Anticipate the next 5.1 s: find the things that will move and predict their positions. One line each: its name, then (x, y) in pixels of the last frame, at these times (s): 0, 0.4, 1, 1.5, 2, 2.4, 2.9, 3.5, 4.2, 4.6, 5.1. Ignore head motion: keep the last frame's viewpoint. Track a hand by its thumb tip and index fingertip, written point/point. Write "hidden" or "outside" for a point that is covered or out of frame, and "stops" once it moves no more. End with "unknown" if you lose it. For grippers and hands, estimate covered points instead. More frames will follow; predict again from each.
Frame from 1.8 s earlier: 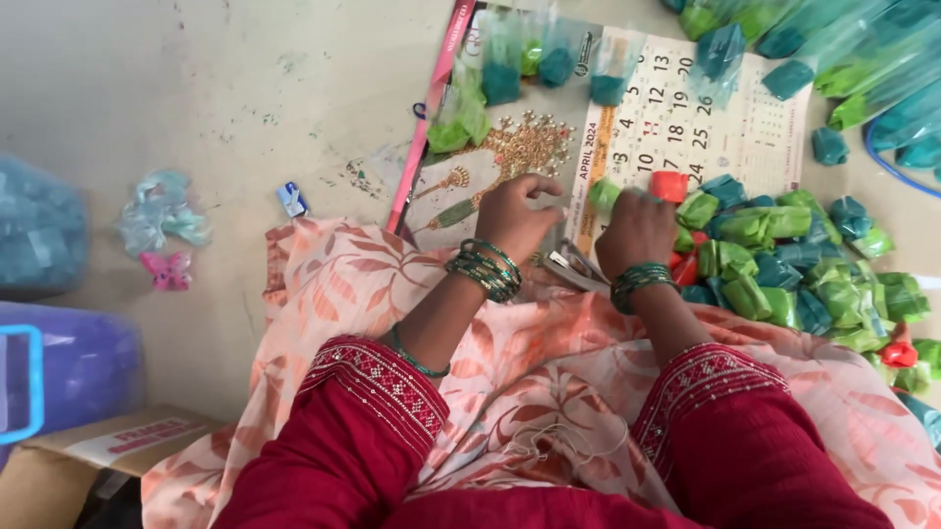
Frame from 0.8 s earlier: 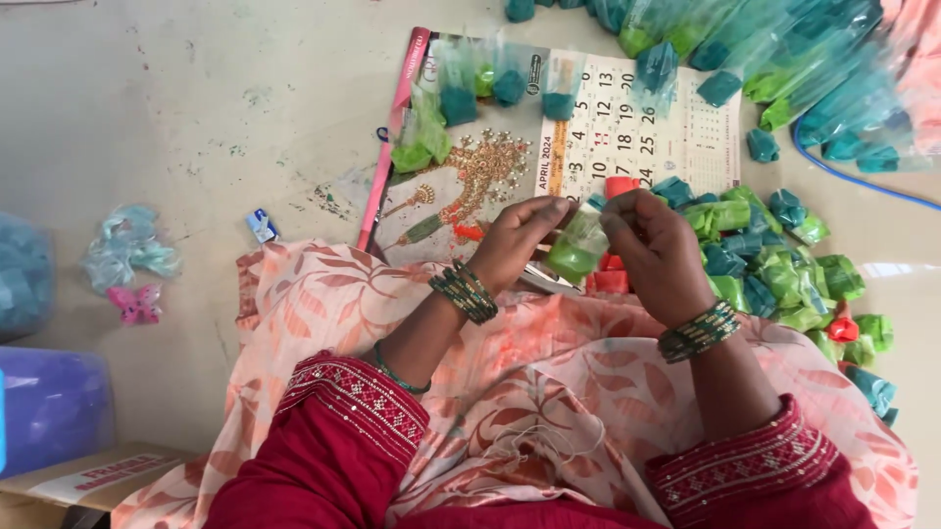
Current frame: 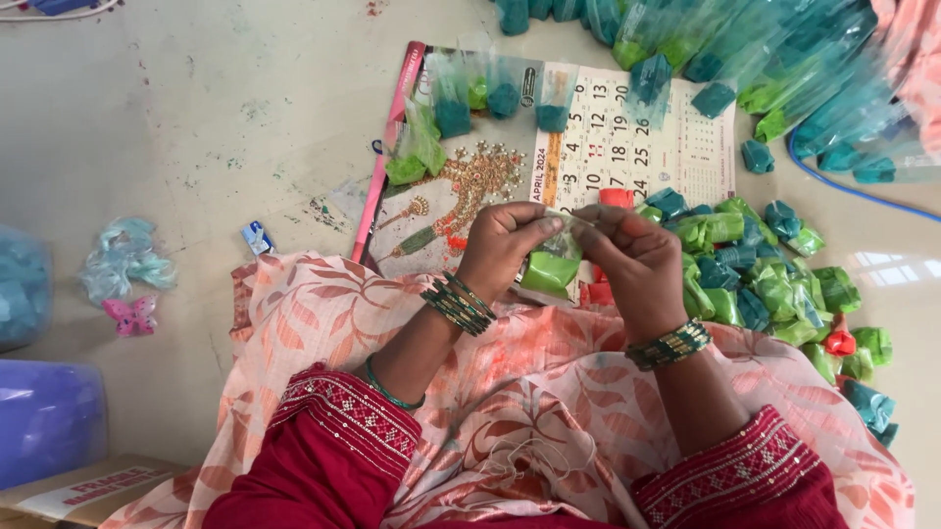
light green powder packet: (551, 269) (559, 263) (555, 261) (562, 260) (564, 257) (550, 256) (548, 255) (549, 245) stops
left hand: (556, 225)/(562, 228) (540, 219)/(557, 218) (553, 224)/(566, 212) (556, 220)/(564, 215) (552, 220)/(565, 226) (540, 222)/(551, 226) (543, 220)/(550, 231) (546, 220)/(551, 223) (539, 217)/(548, 219) (531, 215)/(543, 210) (549, 232)/(543, 229)
right hand: (585, 228)/(582, 213) (588, 235)/(578, 224) (576, 231)/(575, 213) (587, 224)/(589, 202) (586, 225)/(586, 211) (580, 227)/(575, 212) (579, 238)/(565, 222) (572, 227)/(573, 215) (583, 225)/(578, 213) (578, 239)/(564, 223) (586, 244)/(568, 228)

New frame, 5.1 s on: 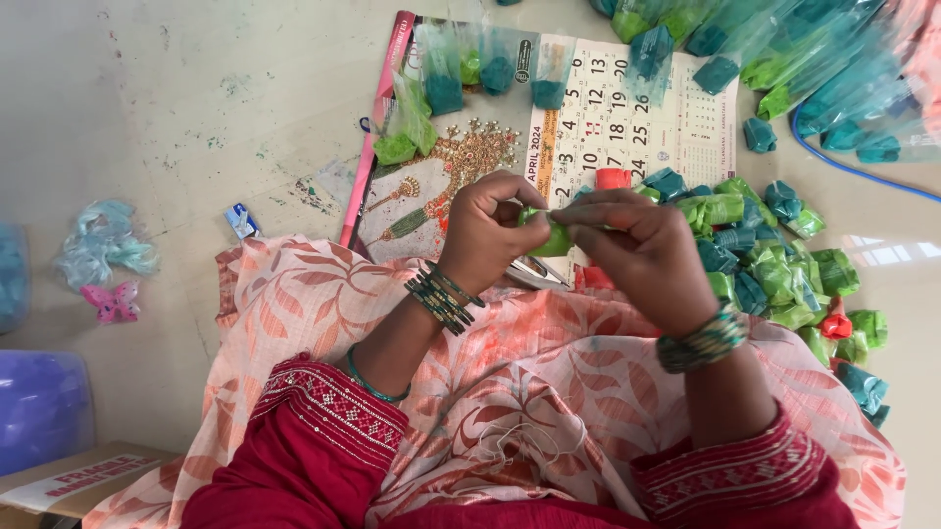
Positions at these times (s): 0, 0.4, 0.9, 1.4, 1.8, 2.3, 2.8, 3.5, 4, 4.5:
light green powder packet: (547, 234) (540, 240) (539, 233) (551, 239) (540, 201) (534, 201) (500, 188) (506, 204) (522, 217) (508, 208)
small metal stapler: (535, 273) (535, 273) (535, 273) (535, 273) (535, 273) (535, 273) (535, 273) (548, 250) stops
left hand: (545, 218)/(538, 214) (546, 238)/(542, 226) (551, 227)/(549, 215) (552, 221)/(540, 202) (552, 197)/(556, 187) (547, 197)/(543, 175) (506, 174)/(512, 157) (519, 199)/(522, 188) (536, 221)/(541, 212) (545, 211)/(541, 212)
right hand: (583, 230)/(565, 213) (577, 244)/(567, 226) (565, 239)/(568, 228) (574, 238)/(573, 224) (569, 214)/(570, 208) (557, 213)/(558, 210) (543, 253)/(557, 232) (567, 261)/(550, 228) (558, 276)/(541, 244) (544, 273)/(544, 234)

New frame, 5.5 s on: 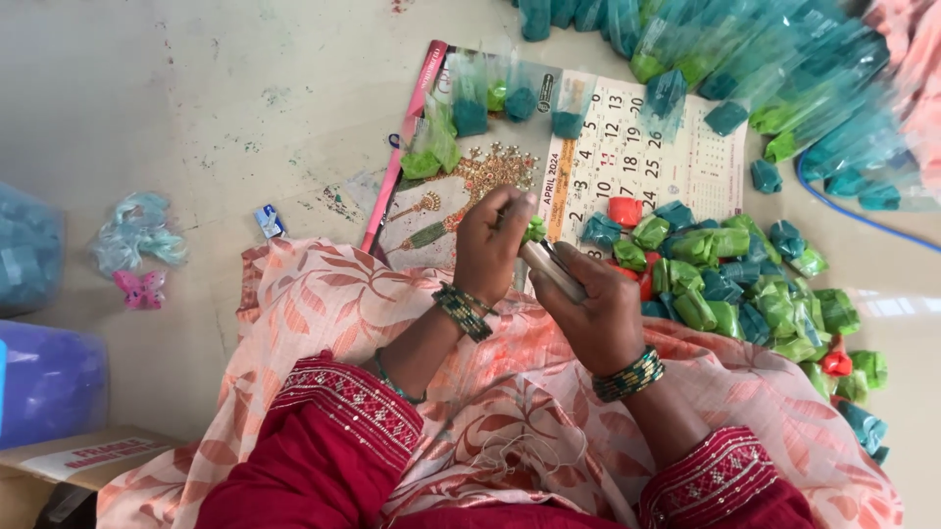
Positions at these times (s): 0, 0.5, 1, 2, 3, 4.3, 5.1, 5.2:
light green powder packet: (534, 228) (498, 213) (522, 232) hidden hidden hidden hidden hidden
small metal stapler: (551, 269) (550, 266) (554, 290) stops
teal powder packet: (566, 123) (566, 123) (566, 123) (566, 123) (543, 211) (574, 225) (601, 246) (605, 248)
left hand: (529, 199)/(527, 222) (477, 185)/(492, 193) (504, 205)/(513, 205) (545, 216)/(546, 219) (519, 204)/(543, 205) (594, 258)/(588, 208) (587, 271)/(601, 268) (587, 271)/(601, 272)
right hand: (539, 279)/(557, 247) (538, 275)/(560, 248) (545, 247)/(551, 230) (648, 181)/(669, 156) (603, 200)/(605, 191) (617, 177)/(618, 182) (645, 219)/(648, 200) (652, 243)/(656, 192)

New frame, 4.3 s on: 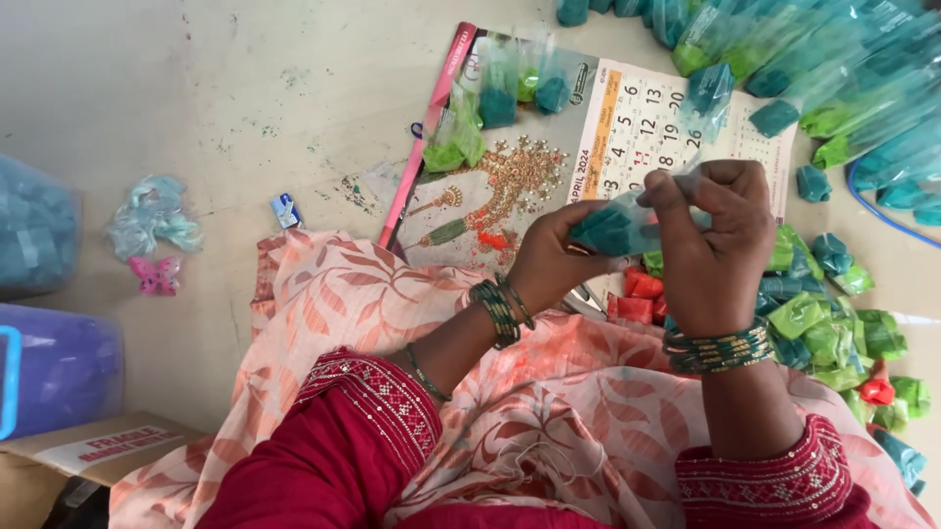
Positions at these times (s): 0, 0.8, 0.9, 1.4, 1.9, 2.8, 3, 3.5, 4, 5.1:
teal powder packet: (607, 231) (633, 254) (638, 258) (629, 259) (633, 250) (650, 206) (640, 211) (642, 209) (647, 202) (653, 216)
left hand: (621, 264)/(618, 212) (614, 277)/(627, 274) (614, 277)/(628, 279) (610, 291)/(612, 290) (610, 300)/(620, 294) (597, 240)/(609, 242) (591, 237)/(604, 216) (597, 237)/(606, 239) (608, 236)/(616, 238) (607, 243)/(609, 239)
right hand: (655, 184)/(655, 189) (684, 229)/(687, 210) (689, 255)/(697, 202) (688, 250)/(711, 224) (709, 231)/(721, 209) (739, 207)/(754, 189) (726, 218)/(731, 195) (738, 201)/(736, 192) (702, 211)/(753, 133) (710, 206)/(705, 196)

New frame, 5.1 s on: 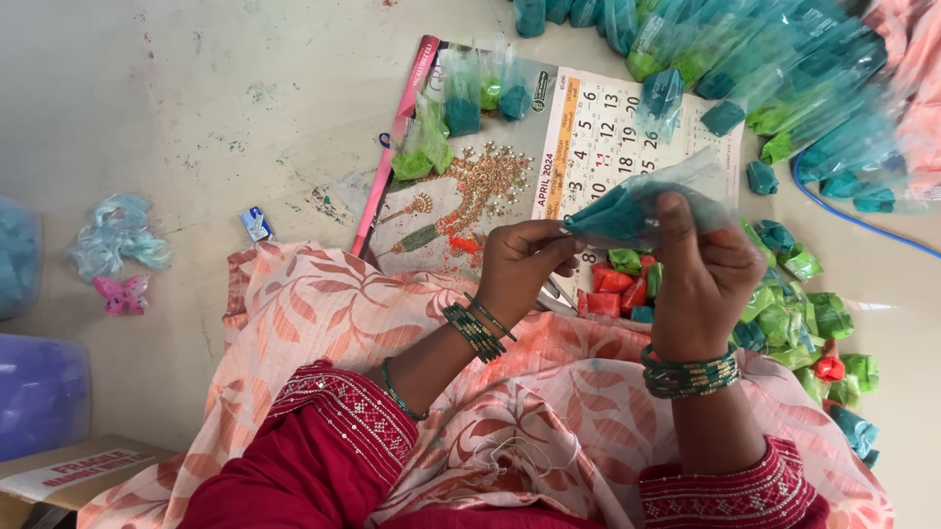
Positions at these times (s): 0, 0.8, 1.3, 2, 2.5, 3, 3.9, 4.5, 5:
teal powder packet: (613, 216) (636, 255) (613, 272) (560, 247) (619, 238) (582, 249) (572, 283) (573, 270) (578, 284)
left hand: (573, 243)/(575, 240) (625, 284)/(621, 255) (622, 275)/(612, 263) (561, 204)/(545, 213) (605, 259)/(591, 241) (588, 228)/(584, 213) (578, 223)/(590, 212) (572, 227)/(586, 202) (582, 220)/(591, 205)
right hand: (665, 205)/(661, 195) (680, 200)/(667, 223) (684, 215)/(644, 231) (576, 249)/(608, 227) (655, 211)/(663, 211) (621, 230)/(629, 218) (622, 229)/(614, 212) (609, 235)/(610, 213) (614, 227)/(610, 211)

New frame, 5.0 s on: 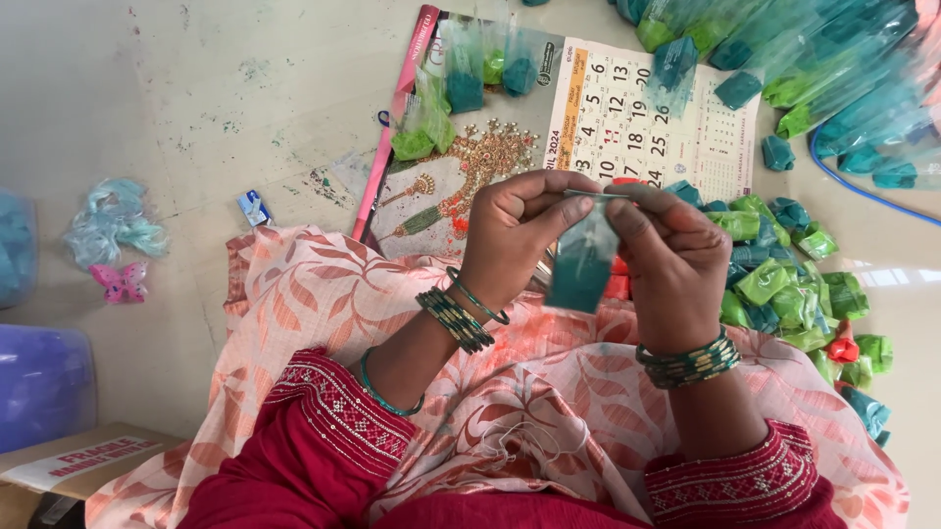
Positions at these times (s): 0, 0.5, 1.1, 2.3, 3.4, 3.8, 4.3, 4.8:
teal powder packet: (579, 270) (570, 252) (576, 264) (564, 262) (560, 215) (550, 220) (552, 221) (566, 210)
left hand: (584, 204)/(593, 189) (563, 214)/(584, 210) (579, 206)/(590, 184) (556, 205)/(574, 198) (514, 173)/(512, 147) (508, 177)/(510, 158) (506, 179)/(509, 164) (502, 186)/(508, 174)
right hand: (617, 212)/(613, 194) (610, 221)/(607, 191) (609, 215)/(605, 196) (607, 220)/(601, 202) (583, 204)/(585, 199) (565, 210)/(569, 206) (567, 215)/(570, 216) (585, 201)/(584, 201)

